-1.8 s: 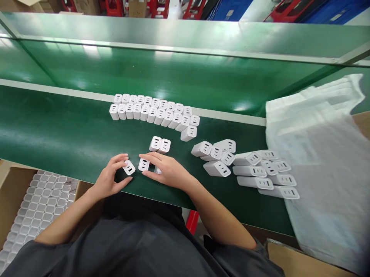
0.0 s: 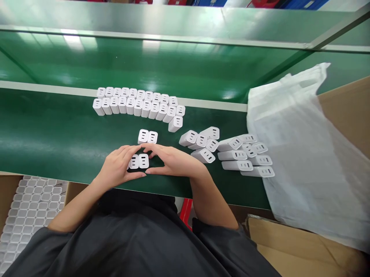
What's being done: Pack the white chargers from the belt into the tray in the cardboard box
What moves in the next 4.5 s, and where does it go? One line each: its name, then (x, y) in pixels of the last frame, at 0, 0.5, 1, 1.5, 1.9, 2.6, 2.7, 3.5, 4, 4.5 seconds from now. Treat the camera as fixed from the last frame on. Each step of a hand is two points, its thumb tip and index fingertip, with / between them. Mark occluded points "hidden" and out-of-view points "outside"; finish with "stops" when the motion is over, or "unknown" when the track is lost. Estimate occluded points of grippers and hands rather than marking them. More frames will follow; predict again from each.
bunch of three white chargers: (134, 162) (116, 159) (83, 173) (35, 212) (35, 211) (44, 211) (51, 207) (62, 204) (58, 202) hidden
left hand: (145, 171)/(141, 147) (101, 136)/(123, 145) (79, 154)/(96, 155) (25, 198)/(57, 182) (57, 210)/(59, 204) (74, 210)/(74, 200) (75, 212)/(73, 200) (77, 215)/(77, 202) (76, 212)/(77, 200) (74, 193)/(68, 186)
right hand: (147, 171)/(139, 148) (148, 152)/(142, 143) (90, 179)/(87, 166) (44, 210)/(39, 202) (51, 196)/(42, 197) (55, 199)/(52, 204) (61, 196)/(62, 199) (68, 195)/(73, 197) (64, 192)/(67, 193) (48, 174)/(44, 180)

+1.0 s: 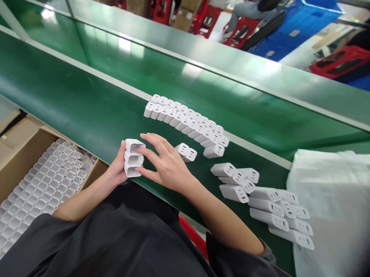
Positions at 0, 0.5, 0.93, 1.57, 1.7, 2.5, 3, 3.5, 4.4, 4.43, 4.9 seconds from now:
bunch of three white chargers: (134, 158) (85, 170) (74, 169) (72, 173) (78, 172) (84, 175) (83, 171) hidden hidden hidden hidden
left hand: (124, 139)/(140, 147) (70, 156)/(94, 155) (75, 179)/(77, 174) (87, 186)/(88, 176) (87, 188)/(87, 177) (87, 191)/(90, 180) (88, 189)/(90, 178) (92, 171)/(90, 162) (88, 159)/(85, 156) (87, 159)/(85, 156) (81, 156)/(79, 152)
right hand: (138, 166)/(139, 153) (84, 173)/(82, 165) (82, 165)/(74, 162) (78, 168)/(73, 172) (83, 168)/(81, 171) (87, 170)/(89, 173) (86, 166)/(86, 168) (89, 145)/(82, 148) (95, 149)/(88, 153) stops

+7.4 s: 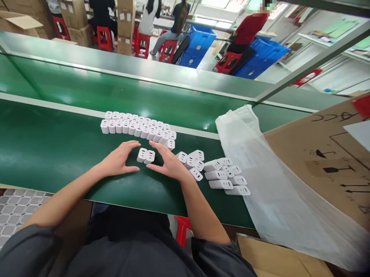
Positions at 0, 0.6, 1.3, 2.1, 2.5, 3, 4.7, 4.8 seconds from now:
pair of white chargers: (146, 155) (141, 154) (142, 153) (153, 160) (153, 163) (159, 160) (49, 212) (47, 212)
left hand: (138, 167)/(140, 145) (146, 161)/(144, 149) (145, 150)/(143, 148) (149, 171)/(149, 147) (151, 174)/(149, 150) (148, 175)/(152, 155) (57, 225)/(61, 217) (57, 223)/(60, 216)
right hand: (149, 165)/(149, 141) (148, 162)/(151, 142) (147, 159)/(146, 155) (152, 163)/(150, 158) (150, 164)/(147, 160) (151, 164)/(148, 160) (47, 225)/(47, 218) (46, 224)/(46, 218)

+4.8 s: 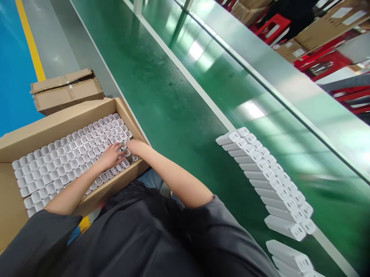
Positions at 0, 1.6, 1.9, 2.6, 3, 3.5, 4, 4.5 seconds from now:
left hand: (123, 158)/(126, 155) (212, 192)/(198, 192) unknown
right hand: (124, 154)/(125, 149) (260, 190)/(245, 178) (361, 220)/(346, 200) (294, 256)/(306, 243) (330, 266)/(340, 256) (271, 184)/(289, 175) (247, 165)/(265, 152) (287, 221)/(337, 220)

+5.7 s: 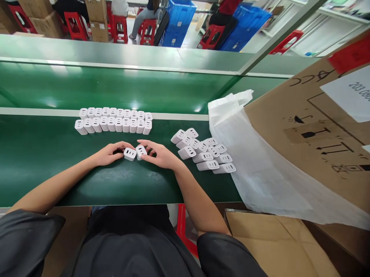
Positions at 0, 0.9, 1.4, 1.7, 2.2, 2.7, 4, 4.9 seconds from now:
pair of white chargers: (135, 153) (125, 157) (125, 158) (122, 156) (121, 154) (115, 149) (114, 150) hidden
left hand: (124, 155)/(133, 149) (118, 151)/(128, 146) (129, 176)/(133, 143) (129, 167)/(132, 144) (127, 161)/(130, 146) (122, 153)/(123, 138) (122, 156)/(123, 139) (124, 162)/(125, 142)
right hand: (142, 156)/(137, 141) (132, 171)/(127, 151) (133, 171)/(127, 151) (140, 153)/(136, 141) (144, 141)/(145, 126) (144, 142)/(139, 130) (131, 133)/(123, 124) (145, 165)/(142, 154)

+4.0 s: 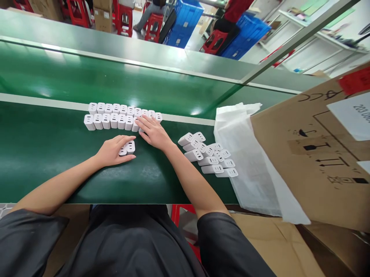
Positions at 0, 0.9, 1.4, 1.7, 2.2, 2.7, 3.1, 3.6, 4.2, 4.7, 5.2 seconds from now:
short row of white chargers: hidden (139, 148) (140, 149) (137, 161) stops
white charger: hidden (151, 146) (152, 147) (151, 160) (151, 162) (152, 161) (152, 161) (152, 162) (152, 161) (174, 138) (169, 160)
white charger: hidden (154, 161) (159, 149) (159, 162) (159, 165) (160, 163) (160, 163) (160, 164) (160, 162) stops
left hand: (134, 155)/(134, 138) (135, 161)/(137, 141) (143, 158)/(144, 142) (141, 165)/(145, 154) (142, 167)/(146, 154) (141, 170)/(145, 154) (142, 168)/(147, 152) (141, 168)/(146, 153) stops
right hand: (141, 132)/(134, 122) (157, 166)/(154, 155) (153, 157)/(149, 140) (150, 168)/(148, 155) (148, 170)/(150, 156) (149, 172)/(150, 155) (148, 170)/(150, 157) (148, 170)/(149, 156) (149, 169)/(148, 153) (174, 142)/(173, 128) (160, 173)/(155, 152)

